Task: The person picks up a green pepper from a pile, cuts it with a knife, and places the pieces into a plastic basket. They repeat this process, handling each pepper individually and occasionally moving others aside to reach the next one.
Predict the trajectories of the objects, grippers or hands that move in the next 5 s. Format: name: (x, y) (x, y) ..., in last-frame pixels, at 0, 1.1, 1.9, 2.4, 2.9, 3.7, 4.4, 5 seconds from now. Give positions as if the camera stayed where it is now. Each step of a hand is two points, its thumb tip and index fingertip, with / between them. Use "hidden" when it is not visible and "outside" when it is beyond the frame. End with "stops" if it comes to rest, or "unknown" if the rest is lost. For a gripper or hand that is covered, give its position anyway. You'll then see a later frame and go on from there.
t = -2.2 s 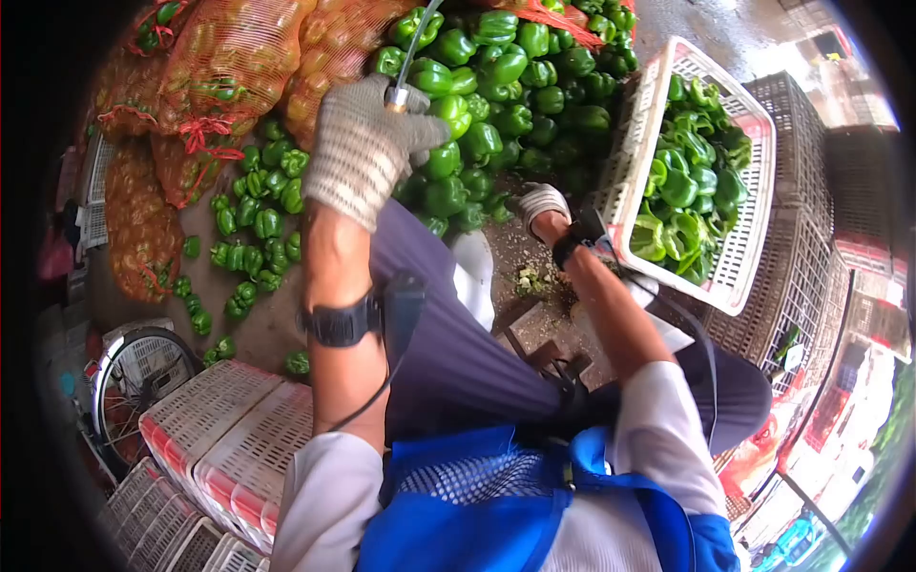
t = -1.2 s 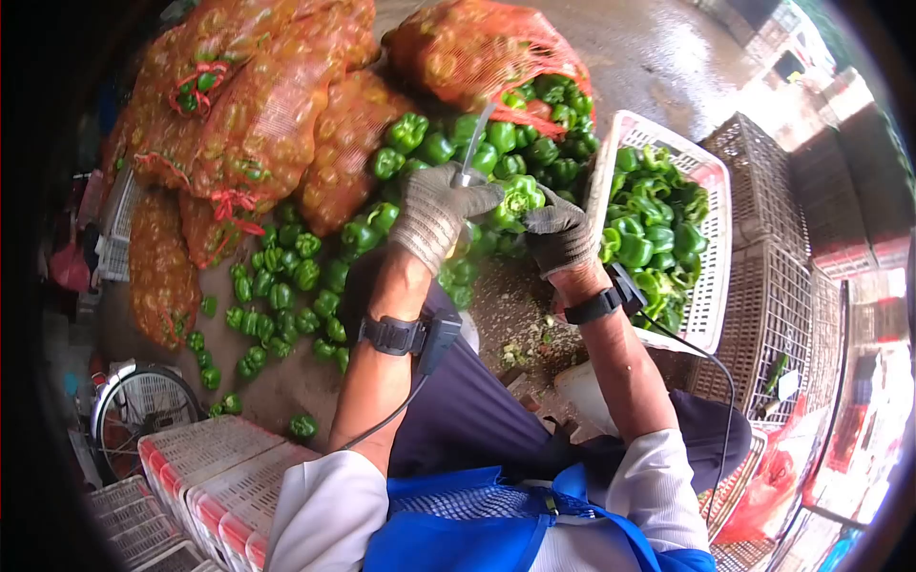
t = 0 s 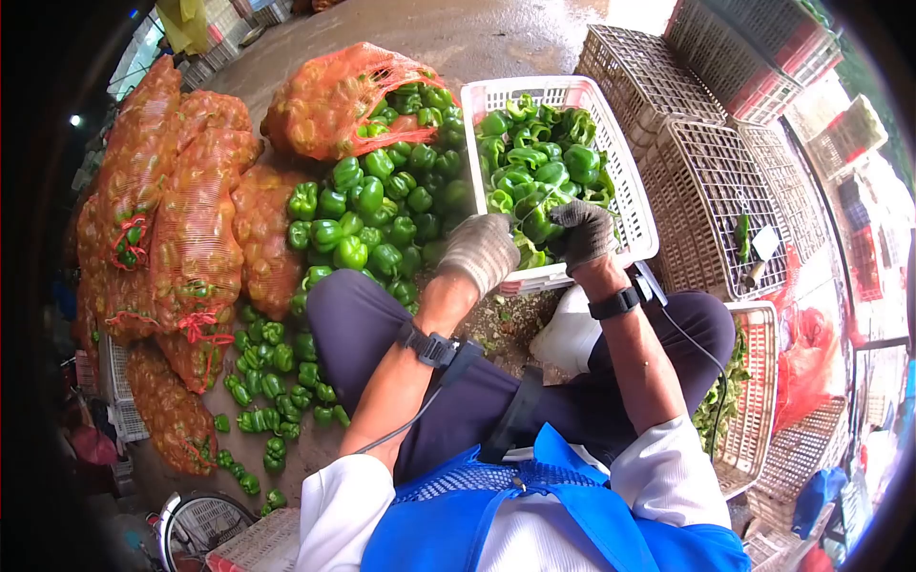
curved knife with wooden handle: (512, 226) (529, 180) (514, 189) (524, 208) (506, 201) (469, 183) (439, 170) (283, 218)
green bell pepper: (541, 219) (585, 201) (555, 205) (544, 224) (539, 222) (515, 189) stops
left hand: (507, 241)/(503, 233) (558, 199)/(549, 209) (540, 193)/(543, 201) (545, 212)/(524, 206) (528, 211)/(511, 206) (487, 176)/(493, 180) (468, 189)/(459, 174) (301, 219)/(294, 196)
right hand: (558, 205)/(543, 187) (588, 212)/(594, 170) (548, 203)/(562, 191) (548, 211)/(540, 216) (529, 231)/(527, 222) (578, 203)/(564, 190) (783, 351)/(792, 340) (777, 283)/(772, 277)

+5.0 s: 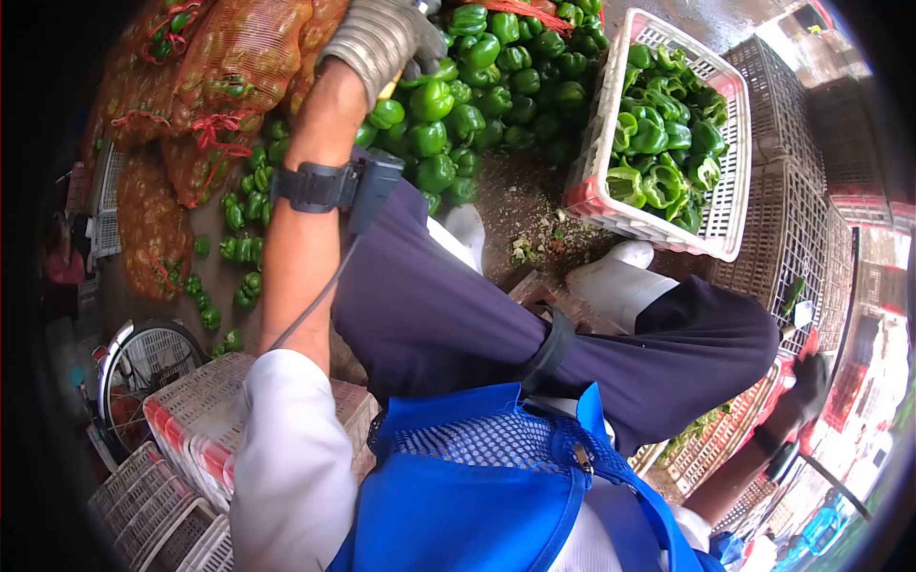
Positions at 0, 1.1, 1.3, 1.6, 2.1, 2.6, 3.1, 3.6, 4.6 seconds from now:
curved knife with wooden handle: (421, 11) (381, 16) (403, 15) (447, 15) (604, 56) (652, 122) (660, 166) (658, 166) (667, 162)
green bell pepper: hidden (478, 190) (475, 168) (506, 53) (649, 112) (704, 161) (685, 163) (675, 169) (714, 177)
left hand: (451, 21)/outside (405, 41)/(393, 25) (422, 51)/(412, 34) (488, 30)/(466, 34) (647, 104)/(644, 76) (652, 171)/(641, 150) (645, 183)/(632, 167) (649, 175)/(636, 171) (655, 179)/(645, 176)
right hand: (817, 359)/(813, 351) (466, 188)/(466, 189) (479, 163)/(482, 164) (508, 60)/(511, 48) (698, 125)/(643, 99) (716, 179)/(708, 148) (689, 176)/(693, 158) (668, 180)/(684, 172) (714, 187)/(719, 171)

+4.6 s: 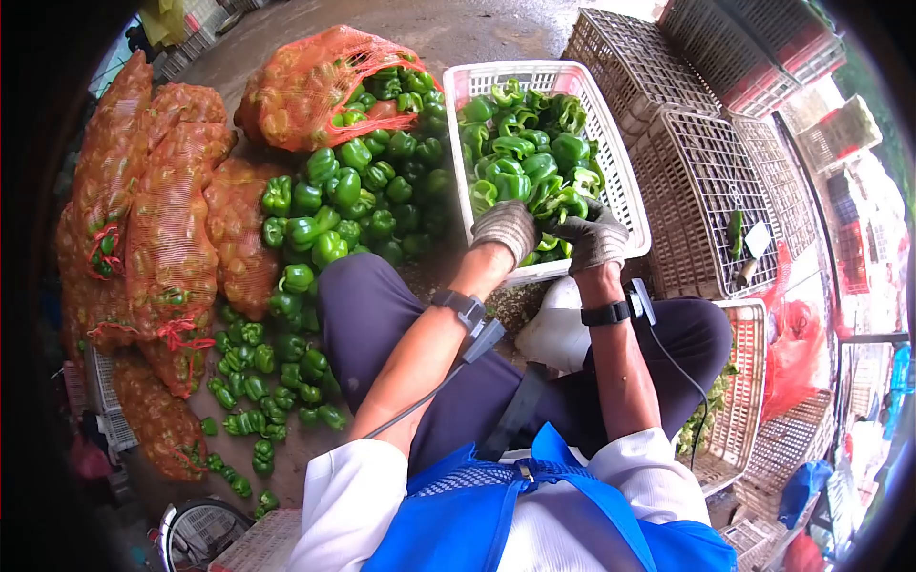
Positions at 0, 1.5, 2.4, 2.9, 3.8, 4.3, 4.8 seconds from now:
curved knife with wooden handle: (527, 209) (493, 202) (512, 209) (516, 207) (512, 218) (527, 218) (496, 197)
green bell pepper: (560, 204) (537, 216) (536, 208) (534, 212) (528, 217) (527, 227) (519, 225)
left hand: (522, 232)/(515, 234) (517, 219)/(522, 224) (515, 232)/(506, 224) (501, 229)/(502, 203) (505, 230)/(503, 200) (509, 236)/(514, 214) (493, 218)/(494, 200)
right hand: (557, 219)/(561, 196) (559, 235)/(546, 190) (526, 217)/(527, 220) (525, 213)/(522, 220) (531, 211)/(524, 218) (521, 217)/(514, 223) (519, 238)/(518, 231)

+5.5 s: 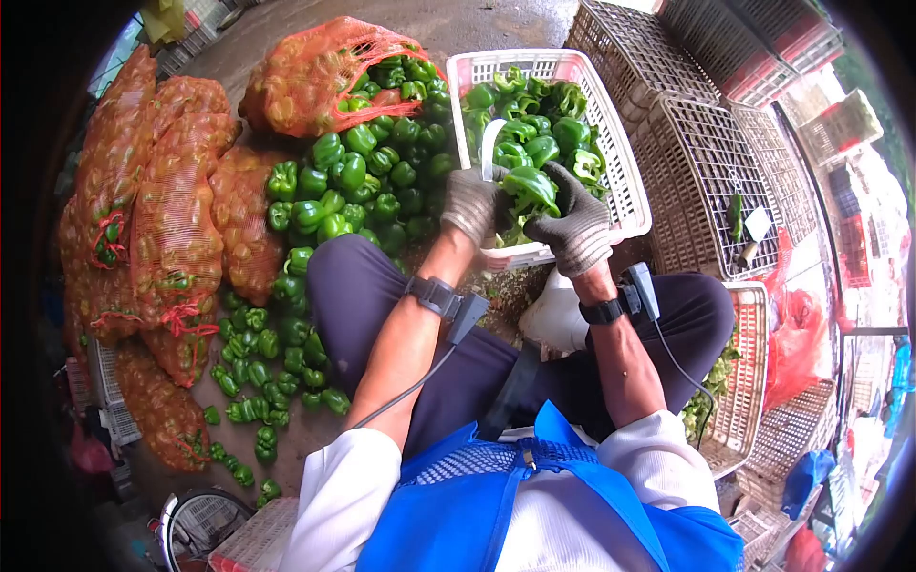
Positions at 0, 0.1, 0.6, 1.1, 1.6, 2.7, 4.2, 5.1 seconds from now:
curved knife with wooden handle: (487, 169) (481, 163) (432, 138) (512, 179) (502, 179) hidden hidden (262, 184)
green bell pepper: (528, 193) (528, 195) (489, 153) (510, 165) stops
left hand: (511, 181)/(510, 174) (508, 185)/(506, 175) (465, 160)/(458, 144) (543, 203)/(538, 195) (533, 195)/(532, 195) (530, 237)/(525, 236) (534, 197)/(532, 192) (301, 186)/(292, 167)
right hand: (531, 219)/(545, 166) (533, 232)/(538, 178) (553, 226)/(568, 199) (531, 227)/(544, 192) (535, 226)/(549, 203) (516, 254)/(525, 244) (541, 240)/(549, 246) (728, 272)/(728, 262)

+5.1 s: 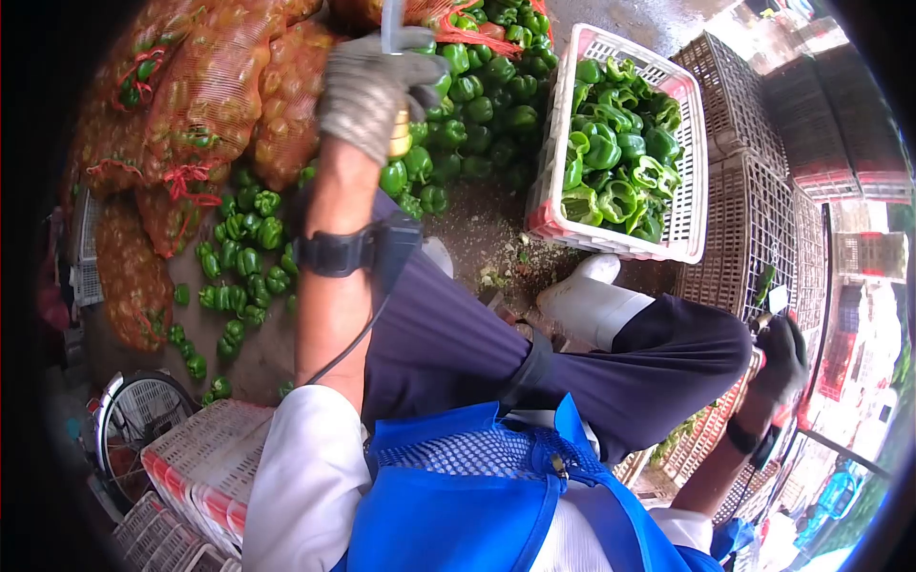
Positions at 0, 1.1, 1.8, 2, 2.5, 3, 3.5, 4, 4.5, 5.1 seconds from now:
curved knife with wooden handle: (391, 43) (344, 91) (375, 84) (375, 82) (382, 74) (523, 72) (620, 175) (626, 170) (640, 161) (653, 141)
green bell pepper: hidden hidden (442, 206) (442, 206) (432, 111) (548, 103) (641, 165) (657, 172) (677, 180) (696, 185)
left hand: (446, 66)/(432, 43) (368, 121)/(355, 110) (395, 121)/(383, 107) (394, 119)/(383, 105) (409, 105)/(393, 102) (545, 126)/(520, 90) (623, 212)/(602, 185) (626, 204)/(607, 189) (635, 183)/(625, 171) (675, 173)/(662, 181)
right hand: (769, 333)/(771, 324) (441, 199)/(445, 195) (439, 186)/(429, 192) (443, 185)/(435, 188) (450, 131)/(439, 100) (560, 124)/(553, 81) (622, 200)/(634, 186) (661, 191)/(661, 168) (686, 197)/(684, 186) (713, 209)/(705, 171)

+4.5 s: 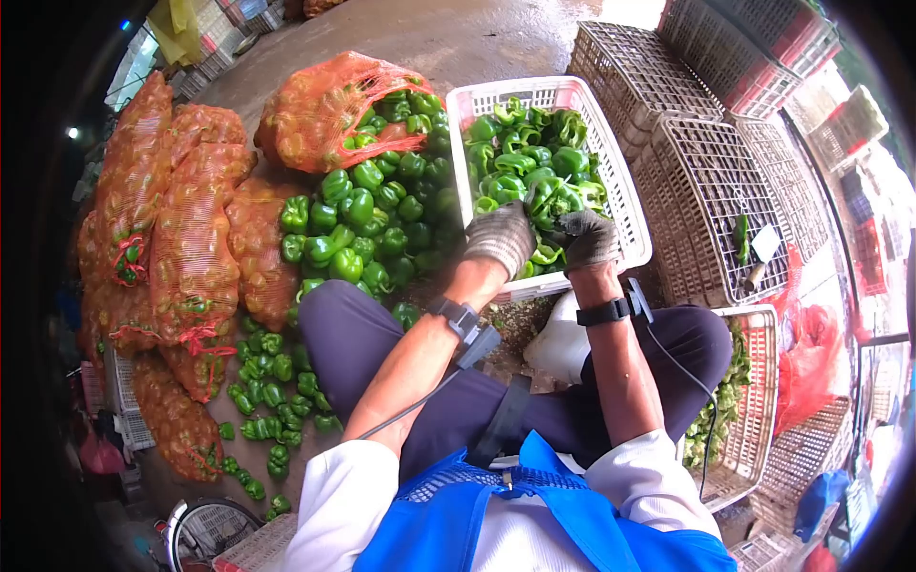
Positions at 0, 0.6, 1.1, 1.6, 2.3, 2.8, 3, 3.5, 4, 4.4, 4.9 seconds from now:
curved knife with wooden handle: (525, 202) (508, 185) (476, 188) (506, 194) (494, 201) (513, 223) (493, 220) (473, 198) (471, 191) (456, 186) (471, 187)
green bell pepper: (554, 204) (568, 201) (519, 217) (532, 203) (516, 217) (522, 224) (511, 227) (515, 220) (511, 214) (495, 204) (503, 207)
left hand: (529, 226)/(517, 218) (542, 202)/(537, 215) (509, 213)/(509, 202) (520, 227)/(510, 212) (502, 230)/(486, 217) (502, 237)/(499, 220) (495, 232)/(487, 217) (493, 224)/(480, 215) (491, 215)/(482, 203) (479, 210)/(471, 199) (502, 210)/(490, 202)
right hand: (569, 216)/(566, 205) (590, 216)/(578, 179) (532, 226)/(540, 180) (536, 209)/(545, 192) (514, 212)/(513, 218) (517, 217)/(517, 227) (509, 224)/(511, 227) (506, 246)/(511, 225) (533, 227)/(533, 232) (545, 267)/(549, 262) (546, 255)/(556, 214)

